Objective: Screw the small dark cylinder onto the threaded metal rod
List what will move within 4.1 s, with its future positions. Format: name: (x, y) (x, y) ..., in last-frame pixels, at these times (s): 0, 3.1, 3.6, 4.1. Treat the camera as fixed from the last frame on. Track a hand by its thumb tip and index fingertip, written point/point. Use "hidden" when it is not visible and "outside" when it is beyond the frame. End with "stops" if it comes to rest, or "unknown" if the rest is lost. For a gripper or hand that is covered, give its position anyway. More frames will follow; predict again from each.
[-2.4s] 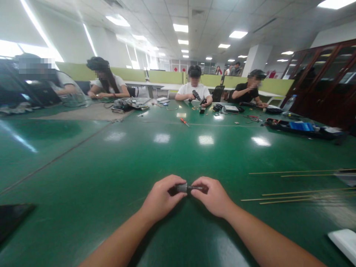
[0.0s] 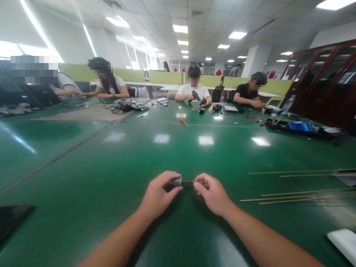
right hand: (196, 184)/(195, 186) (196, 199)/(186, 197) (196, 200)/(185, 197) (195, 199)/(185, 194)

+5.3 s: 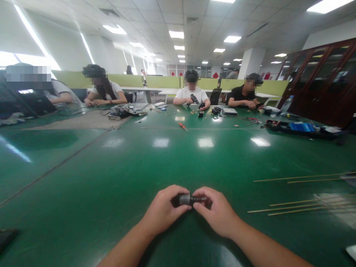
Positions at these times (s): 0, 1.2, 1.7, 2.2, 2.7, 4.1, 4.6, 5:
dark metal cylinder with rod: (185, 200) (185, 198) (185, 198) (185, 197) (185, 197) (183, 194) (183, 193) (181, 192)
small metal coil spring: (197, 200) (197, 197) (198, 198) (198, 197) (199, 196) (202, 192) stops
left hand: (189, 207)/(189, 197) (188, 204)/(188, 195) (188, 204)/(189, 195) (188, 203)/(188, 195) (188, 202)/(189, 194) (186, 200)/(186, 190) (185, 198)/(185, 188) (184, 197)/(184, 187)
right hand: (197, 205)/(193, 199) (198, 202)/(195, 199) (198, 201)/(195, 199) (197, 201)/(195, 198) (198, 199)/(196, 199) (199, 195)/(199, 196) (200, 193)/(199, 195) (200, 191)/(200, 194)

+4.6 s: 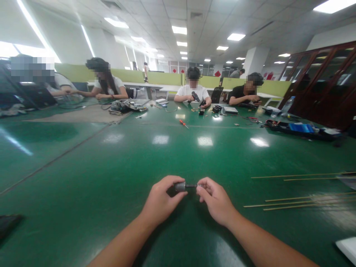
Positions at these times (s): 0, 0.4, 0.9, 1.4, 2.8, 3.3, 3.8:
right hand: (197, 187)/(197, 189) (198, 186)/(197, 188) (199, 185)/(198, 188) (199, 183)/(199, 187) (212, 170)/(208, 185) (212, 171)/(207, 184) (203, 178)/(199, 184)

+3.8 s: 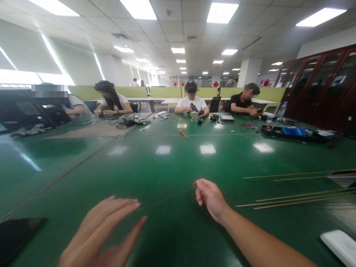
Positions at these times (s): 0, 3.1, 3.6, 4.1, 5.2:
dark metal cylinder with rod: hidden hidden (146, 189) (175, 192) (180, 199)
small metal coil spring: hidden hidden hidden (184, 191) (191, 199)
right hand: (198, 181)/(195, 187) (194, 197)/(186, 199) (191, 199)/(186, 198) (193, 199)/(191, 184) (188, 204)/(186, 200)

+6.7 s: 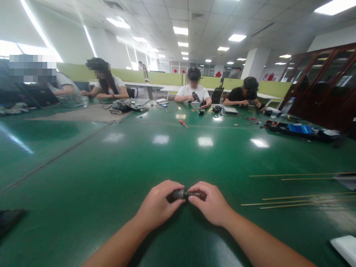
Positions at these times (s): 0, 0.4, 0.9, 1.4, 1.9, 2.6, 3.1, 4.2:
dark metal cylinder with rod: (180, 194) (179, 194) (179, 194) (179, 193) (177, 192) (176, 191) (176, 190) (174, 188)
small metal coil spring: (192, 194) (192, 194) (192, 194) (192, 193) (194, 191) (194, 189) (195, 188) (197, 184)
left hand: (182, 199)/(184, 191) (182, 199)/(184, 191) (181, 198)/(183, 191) (181, 198)/(183, 191) (180, 196)/(182, 189) (180, 195)/(181, 187) (179, 195)/(181, 186) (178, 194)/(178, 184)
right hand: (191, 198)/(188, 196) (191, 199)/(188, 197) (192, 199)/(188, 196) (191, 198)/(189, 196) (192, 196)/(189, 194) (192, 194)/(192, 193) (193, 193)/(192, 192) (194, 188)/(195, 188)

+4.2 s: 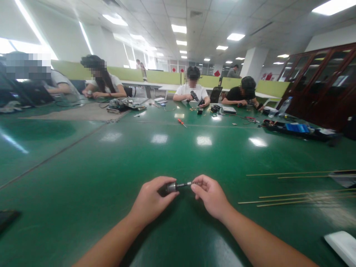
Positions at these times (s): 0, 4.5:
right hand: (192, 187)/(193, 187) (189, 202)/(183, 201)

